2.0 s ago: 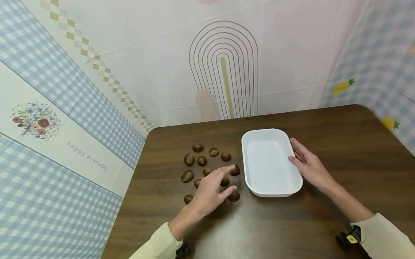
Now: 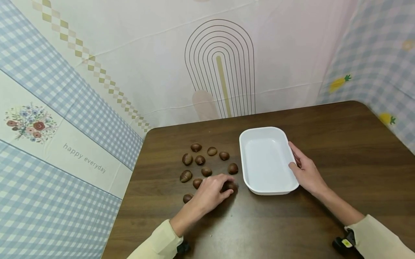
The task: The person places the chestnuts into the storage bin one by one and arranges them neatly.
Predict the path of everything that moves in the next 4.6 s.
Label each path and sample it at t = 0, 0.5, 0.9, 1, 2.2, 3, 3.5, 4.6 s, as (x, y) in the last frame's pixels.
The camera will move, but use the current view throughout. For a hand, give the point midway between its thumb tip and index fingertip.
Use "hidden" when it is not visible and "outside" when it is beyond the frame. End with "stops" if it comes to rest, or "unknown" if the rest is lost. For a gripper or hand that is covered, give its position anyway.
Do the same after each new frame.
brown chestnut: (230, 186) (230, 169) (236, 163) (238, 161) (276, 164) (285, 178) stops
left hand: (235, 184) (234, 168) (241, 162) (243, 161) (282, 164) (291, 178) (291, 180) (266, 147)

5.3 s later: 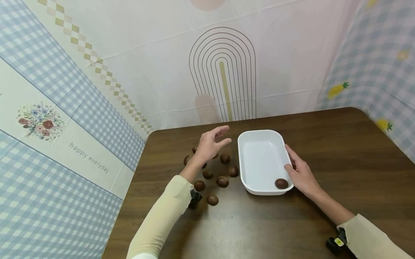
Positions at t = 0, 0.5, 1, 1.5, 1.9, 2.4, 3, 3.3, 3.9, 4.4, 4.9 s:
brown chestnut: (233, 171) (233, 171) (233, 171) (233, 171) (234, 170) (233, 170) (231, 164) (230, 158) (238, 151) (254, 154) (267, 158)
left hand: (232, 134) (230, 144) (231, 155) (236, 164) (238, 167) (238, 169) (235, 163) (234, 158) (243, 151) (258, 153) (272, 157)

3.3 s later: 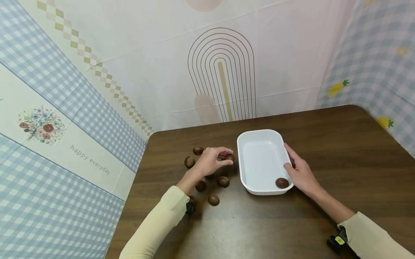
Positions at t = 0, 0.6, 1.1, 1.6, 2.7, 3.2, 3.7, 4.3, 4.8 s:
brown chestnut: (230, 158) (238, 151) (254, 154) (267, 158) (279, 171) (280, 172) stops
left hand: (234, 158) (243, 151) (258, 153) (272, 157) (286, 170) (285, 171) (286, 172) (285, 169) (274, 160)

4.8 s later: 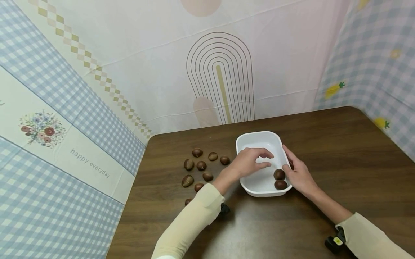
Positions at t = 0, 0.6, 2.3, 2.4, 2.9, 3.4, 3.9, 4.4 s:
brown chestnut: (225, 160) hidden (225, 160) (225, 160) (225, 160) (225, 156) (226, 152) (229, 150)
left hand: (273, 160) (248, 150) (230, 158) (230, 159) (230, 158) (230, 155) (231, 151) (235, 149)

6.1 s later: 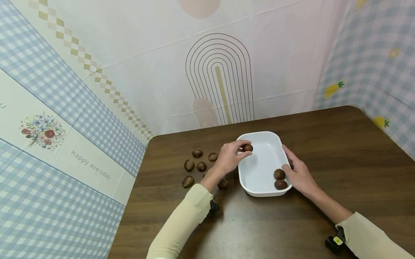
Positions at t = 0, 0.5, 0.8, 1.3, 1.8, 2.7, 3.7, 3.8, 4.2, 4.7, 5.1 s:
brown chestnut: (247, 148) (258, 151) (263, 151) (268, 153) (272, 157) (275, 162) stops
left hand: (253, 147) (263, 150) (268, 151) (273, 153) (278, 157) (281, 161) (281, 160) (281, 159) (276, 156) (261, 151) (243, 146)

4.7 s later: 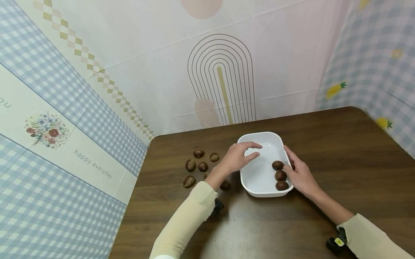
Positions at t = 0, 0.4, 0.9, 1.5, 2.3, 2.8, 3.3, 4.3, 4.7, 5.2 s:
small brown chestnut: (215, 157) (215, 157) (215, 157) (215, 157) (214, 156) (215, 157) (215, 157) (216, 155) (219, 152) (223, 149)
left hand: (262, 151) (245, 146) (228, 148) (222, 151) (219, 153) (219, 154) (219, 154) (221, 152) (223, 150) (228, 147)

